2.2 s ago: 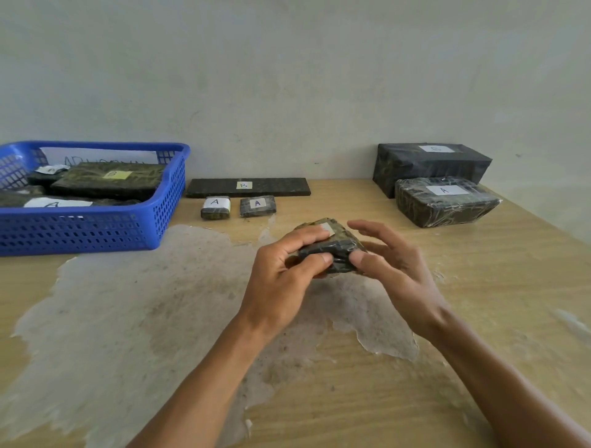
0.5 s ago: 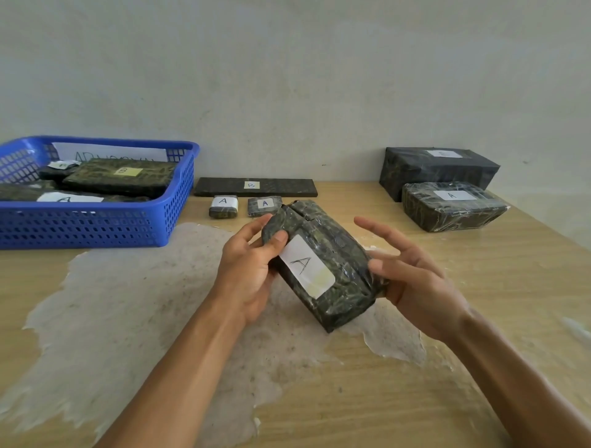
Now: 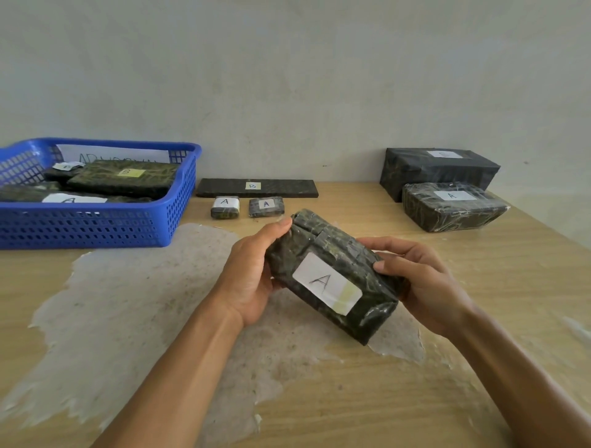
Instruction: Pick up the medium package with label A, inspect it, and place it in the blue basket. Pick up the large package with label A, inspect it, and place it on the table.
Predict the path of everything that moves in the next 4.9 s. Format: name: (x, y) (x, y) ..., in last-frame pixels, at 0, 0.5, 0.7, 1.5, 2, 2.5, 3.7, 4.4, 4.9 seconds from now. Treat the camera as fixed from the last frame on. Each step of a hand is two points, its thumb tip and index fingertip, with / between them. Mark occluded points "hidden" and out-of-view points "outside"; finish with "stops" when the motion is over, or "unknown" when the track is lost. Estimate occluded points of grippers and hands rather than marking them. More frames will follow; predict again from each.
medium dark wrapped package labeled A: (333, 275) (327, 255) (302, 249) outside outside (25, 172) (24, 166) stops
left hand: (294, 222)/(306, 233) (295, 215)/(306, 232) (270, 214)/(290, 227) outside outside outside (87, 269)/(96, 275) (405, 248)/(403, 222) (459, 227)/(416, 181)
right hand: (375, 267)/(353, 249) (321, 311)/(331, 222) (302, 299)/(301, 220) (36, 201)/(69, 149) (36, 170)/(34, 131) (71, 158)/(25, 152) (192, 203)/(175, 169) (455, 265)/(457, 256) (454, 258)/(455, 252)

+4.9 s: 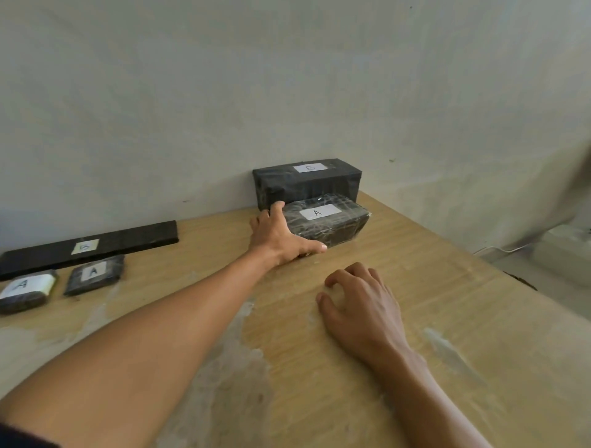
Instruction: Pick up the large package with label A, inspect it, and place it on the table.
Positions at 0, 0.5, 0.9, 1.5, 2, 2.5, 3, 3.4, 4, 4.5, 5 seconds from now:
large plastic-wrapped package labeled A: (325, 221) (297, 236) (215, 298) (125, 343) (113, 361) (125, 369) (137, 360) (141, 342) (145, 322) (145, 315) (142, 317)
left hand: (327, 246)/(283, 202) (280, 282)/(247, 213) (153, 403)/(118, 254) outside/(10, 350) outside outside outside/(1, 328) outside/(8, 347) (23, 395)/(36, 336) (30, 398)/(36, 330) (56, 401)/(22, 336)
right hand: (318, 288)/(323, 277) (358, 270)/(350, 260) (251, 278)/(238, 286) (60, 307)/(157, 283) (46, 337)/(112, 305) (59, 346)/(110, 339) (137, 308)/(148, 352) (157, 310)/(153, 348) (169, 321)/(148, 337) (169, 326)/(150, 311) (110, 375)/(145, 310)

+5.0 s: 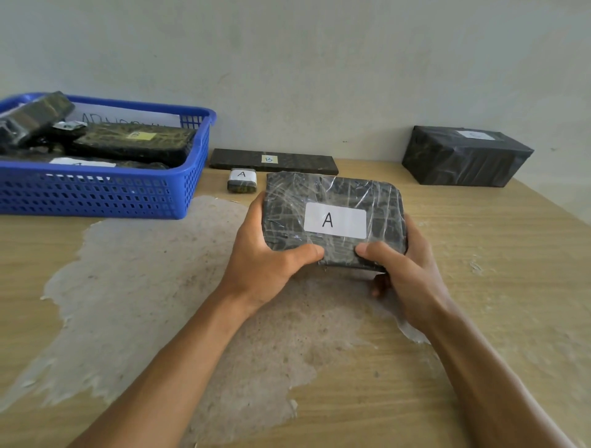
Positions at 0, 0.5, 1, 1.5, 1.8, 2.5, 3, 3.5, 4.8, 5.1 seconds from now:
large plastic-wrapped package labeled A: (334, 222) (335, 235) (346, 232) (346, 230) (338, 228) (340, 228) (336, 229) (331, 220) stops
left hand: (319, 252)/(299, 202) (329, 249)/(283, 174) (311, 211)/(308, 210) (304, 211)/(306, 211) (295, 211)/(301, 203) (317, 226)/(296, 214) (332, 236)/(294, 215) (323, 215)/(293, 206) (306, 214)/(304, 195) (307, 229)/(301, 198)
right hand: (357, 247)/(367, 213) (359, 238)/(376, 199) (379, 217)/(368, 231) (400, 215)/(371, 220) (397, 221)/(369, 210) (353, 234)/(370, 216) (344, 239)/(369, 216) (353, 244)/(371, 206) (395, 211)/(380, 242) (385, 223)/(372, 239)

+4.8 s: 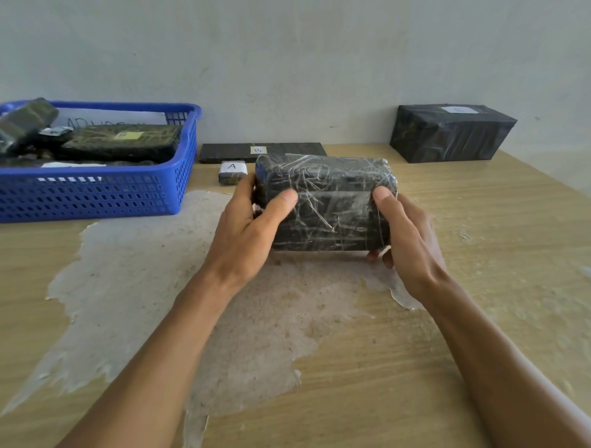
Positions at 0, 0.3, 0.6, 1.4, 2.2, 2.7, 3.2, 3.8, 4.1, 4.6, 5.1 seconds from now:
large plastic-wrapped package labeled A: (325, 202) (323, 202) (324, 205) (317, 203) (310, 200) (317, 190) (329, 200) (320, 206) (319, 207) (327, 207) (324, 206)
left hand: (295, 195)/(293, 178) (298, 210)/(290, 181) (303, 221)/(292, 188) (296, 235)/(285, 190) (307, 212)/(271, 173) (304, 211)/(275, 166) (353, 217)/(297, 151) (311, 212)/(300, 190) (308, 191)/(300, 185) (326, 212)/(305, 188) (327, 220)/(302, 185)
right hand: (380, 185)/(370, 219) (373, 198)/(362, 216) (366, 202)/(364, 220) (349, 233)/(352, 205) (319, 239)/(358, 192) (326, 223)/(377, 168) (337, 223)/(374, 150) (348, 207)/(341, 190) (347, 208)/(339, 193) (363, 194)/(348, 192) (352, 215)/(342, 193)

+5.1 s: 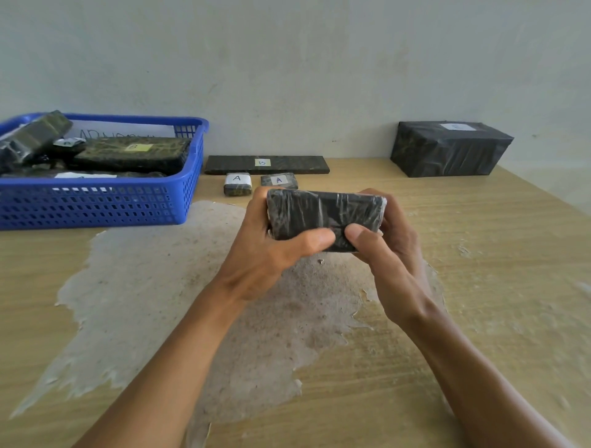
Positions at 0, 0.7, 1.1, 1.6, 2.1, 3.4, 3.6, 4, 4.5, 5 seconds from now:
large plastic-wrapped package labeled A: (326, 220) (348, 216) (352, 246) (308, 218) (332, 218) (302, 208) (304, 231) (349, 193) (351, 171) (355, 168)
left hand: (329, 233)/(305, 199) (286, 174)/(265, 166) (310, 226)/(318, 230) (288, 194)/(276, 184) (319, 236)/(306, 196) (251, 177)/(264, 188) (257, 179)/(278, 191) (271, 171)/(288, 179) (270, 188)/(284, 202) (291, 208)/(297, 214)
right hand: (353, 229)/(343, 208) (422, 184)/(376, 194) (414, 192)/(375, 206) (311, 252)/(331, 184) (351, 239)/(360, 192) (320, 265)/(373, 175) (322, 294)/(343, 177) (359, 238)/(363, 165) (369, 198)/(350, 160) (367, 163)/(376, 144)

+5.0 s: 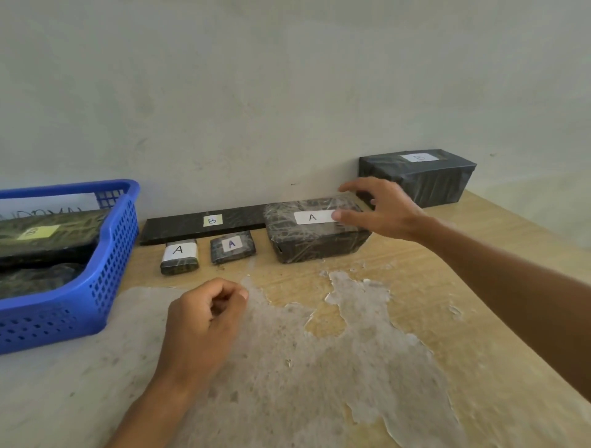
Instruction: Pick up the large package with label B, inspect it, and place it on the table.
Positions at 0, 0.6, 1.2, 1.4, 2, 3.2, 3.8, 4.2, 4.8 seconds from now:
large black box labeled B: (417, 176) (416, 180) (419, 194) (428, 203) (431, 201) (286, 318) (279, 384) (275, 400) (277, 422)
left hand: (244, 289)/(252, 299) (266, 313)/(269, 310) (265, 307)/(266, 305) (264, 310)/(265, 306) (263, 309)/(265, 309) (149, 396)/(167, 300) (137, 346)/(154, 322) (199, 384)/(139, 326) (218, 405)/(127, 334)
right hand: (331, 215)/(339, 189) (406, 183)/(404, 176) (421, 198)/(415, 191) (423, 209)/(423, 201) (433, 225)/(389, 168) (391, 275)/(421, 222) (390, 319)/(384, 290) (390, 309)/(384, 305) (343, 368)/(388, 316)

